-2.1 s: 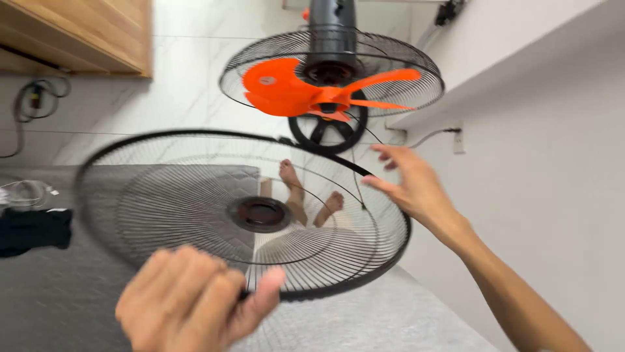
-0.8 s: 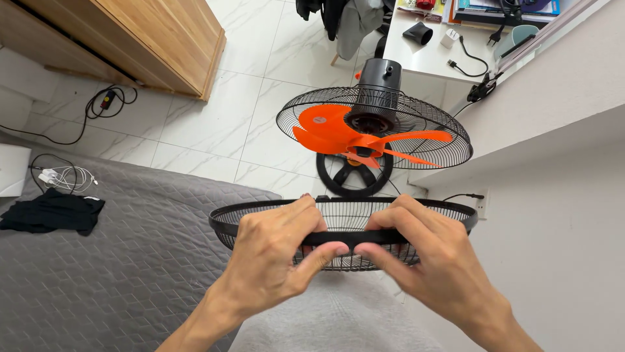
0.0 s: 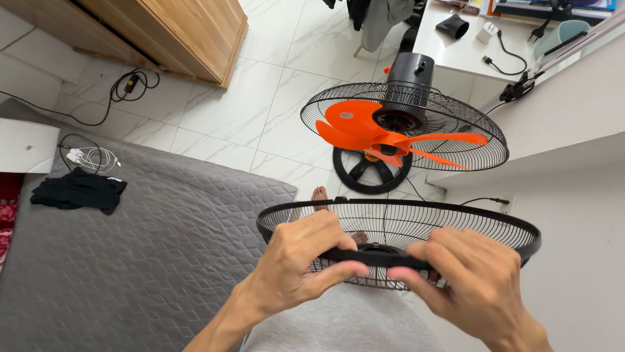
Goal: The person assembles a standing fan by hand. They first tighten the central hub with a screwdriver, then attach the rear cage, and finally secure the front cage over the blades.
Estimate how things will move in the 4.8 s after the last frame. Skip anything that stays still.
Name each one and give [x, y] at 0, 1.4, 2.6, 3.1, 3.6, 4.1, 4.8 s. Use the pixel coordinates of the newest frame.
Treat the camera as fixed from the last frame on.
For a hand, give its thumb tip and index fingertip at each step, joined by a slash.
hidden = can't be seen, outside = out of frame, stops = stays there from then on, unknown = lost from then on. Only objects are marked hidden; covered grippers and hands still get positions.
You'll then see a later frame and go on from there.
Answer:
black wire front fan cage: [391, 242] [412, 259] [377, 233] [363, 205] [366, 185] [379, 154] [370, 129]
left hand: [359, 277]/[343, 249] [256, 263]/[255, 249] [321, 250]/[303, 221] [339, 231]/[326, 213] [341, 194]/[325, 180] [322, 143]/[312, 124] [319, 105]/[308, 95]
right hand: [392, 274]/[417, 252] [543, 300]/[565, 294] [393, 265]/[434, 263] [365, 238]/[398, 234] [429, 213]/[453, 201] [419, 175]/[443, 169] [414, 112]/[432, 112]

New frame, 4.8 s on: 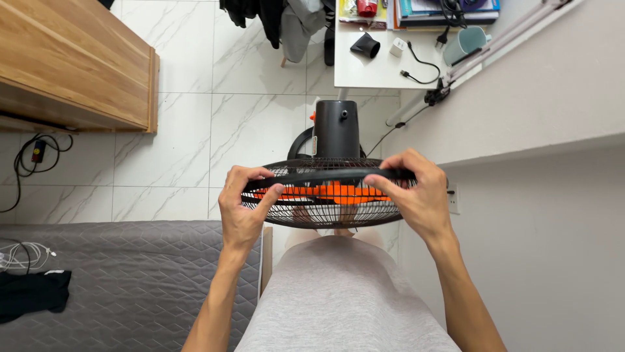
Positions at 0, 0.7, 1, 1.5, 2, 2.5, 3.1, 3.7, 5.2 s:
black wire front fan cage: [332, 199] [359, 197] [331, 203] [338, 191] [337, 196] [333, 194] [340, 195] [343, 195] [335, 189]
left hand: [283, 185]/[271, 177] [280, 183]/[267, 187] [236, 189]/[234, 211] [214, 179]/[222, 199] [218, 173]/[228, 186] [223, 171]/[231, 182] [232, 164]/[237, 174] [236, 162]/[241, 173] [240, 161]/[245, 171]
right hand: [367, 179]/[382, 174] [302, 191]/[326, 170] [351, 175]/[362, 149] [431, 169]/[436, 163] [411, 170]/[416, 170] [399, 171]/[408, 169] [398, 168]/[406, 170] [405, 171]/[411, 173] [406, 182]/[416, 177]

